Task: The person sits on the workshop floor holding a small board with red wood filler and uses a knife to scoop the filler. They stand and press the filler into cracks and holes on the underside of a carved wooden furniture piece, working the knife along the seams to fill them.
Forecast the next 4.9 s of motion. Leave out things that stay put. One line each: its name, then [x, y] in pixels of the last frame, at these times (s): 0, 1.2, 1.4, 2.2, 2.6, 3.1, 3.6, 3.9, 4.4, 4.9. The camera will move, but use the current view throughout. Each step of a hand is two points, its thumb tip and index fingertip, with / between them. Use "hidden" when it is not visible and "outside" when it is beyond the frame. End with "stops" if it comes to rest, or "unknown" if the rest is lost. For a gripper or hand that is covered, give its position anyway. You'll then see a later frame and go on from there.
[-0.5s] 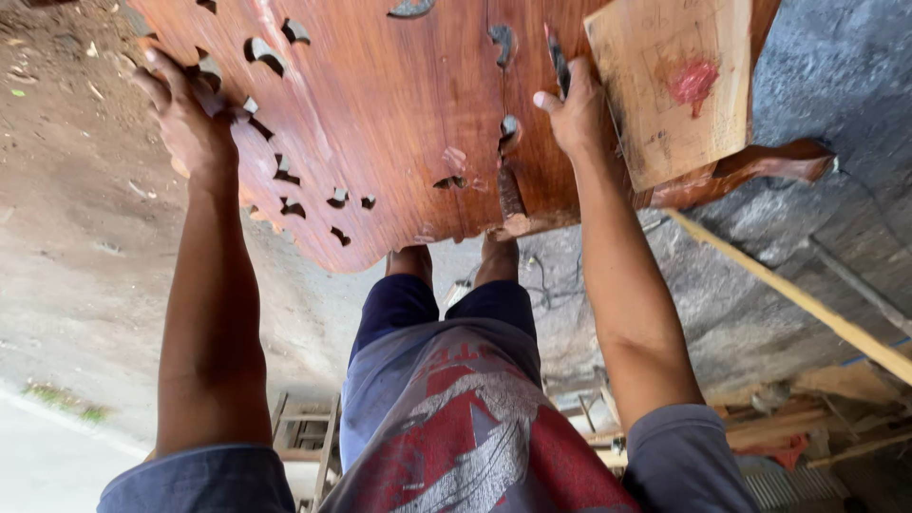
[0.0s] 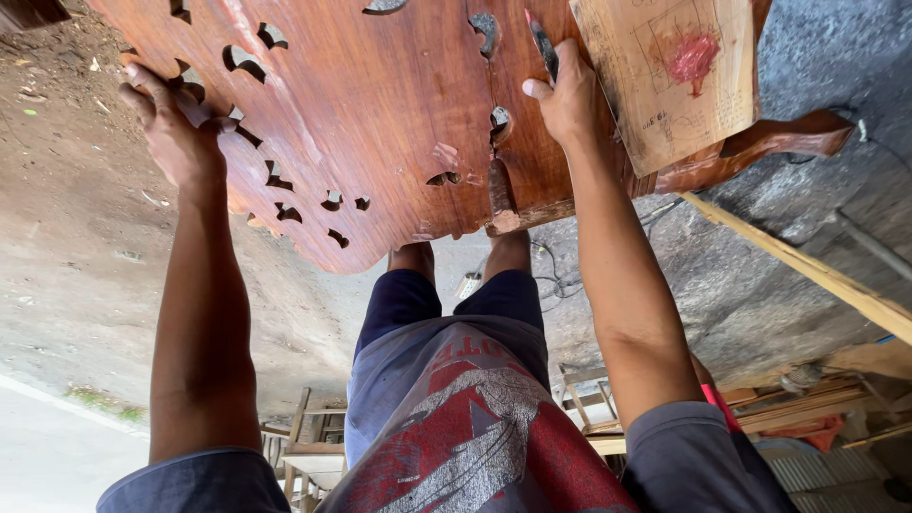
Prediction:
small knife with red-stained tip: [546, 50] [532, 73] [530, 95] [520, 116] [523, 113] [521, 108] [521, 106] [514, 109] [590, 107] [687, 83]
left hand: [221, 117]/[115, 40] [324, 139]/[206, 78] [329, 134]/[219, 79] [332, 134]/[238, 89] [331, 130]/[234, 82] [327, 136]/[228, 82] [319, 124]/[214, 72] [315, 125]/[209, 65] [311, 126]/[189, 60] [302, 125]/[181, 58]
right hand: [526, 81]/[557, 64] [531, 96]/[527, 96] [535, 113]/[536, 98] [532, 129]/[530, 110] [530, 123]/[525, 105] [540, 118]/[535, 101] [530, 115]/[522, 99] [524, 120]/[516, 105] [598, 125]/[599, 110] [670, 113]/[680, 95]

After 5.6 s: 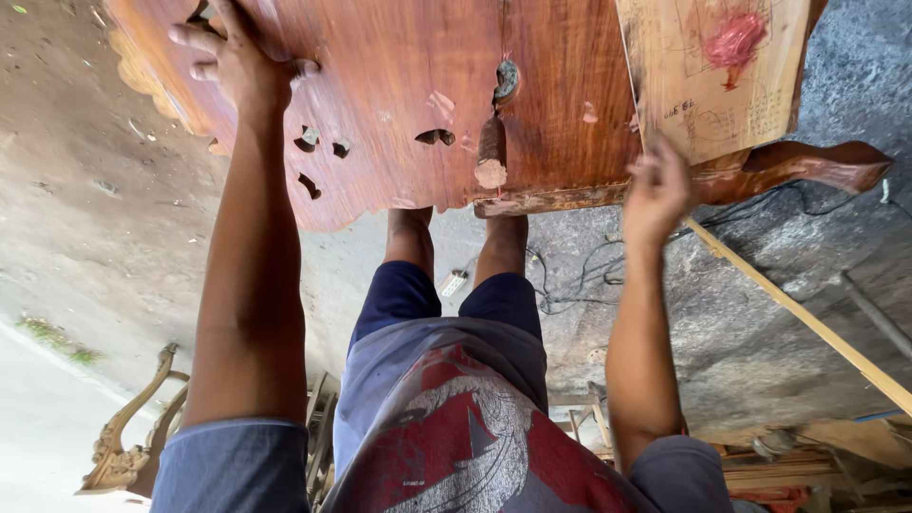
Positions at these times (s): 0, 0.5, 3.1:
small knife with red-stained tip: [651, 134] [548, 82] [538, 85]
left hand: [320, 68]/outside [323, 66]/outside [388, 61]/[340, 31]
right hand: [649, 157]/[658, 131] [562, 105]/[560, 85] [543, 96]/[544, 86]

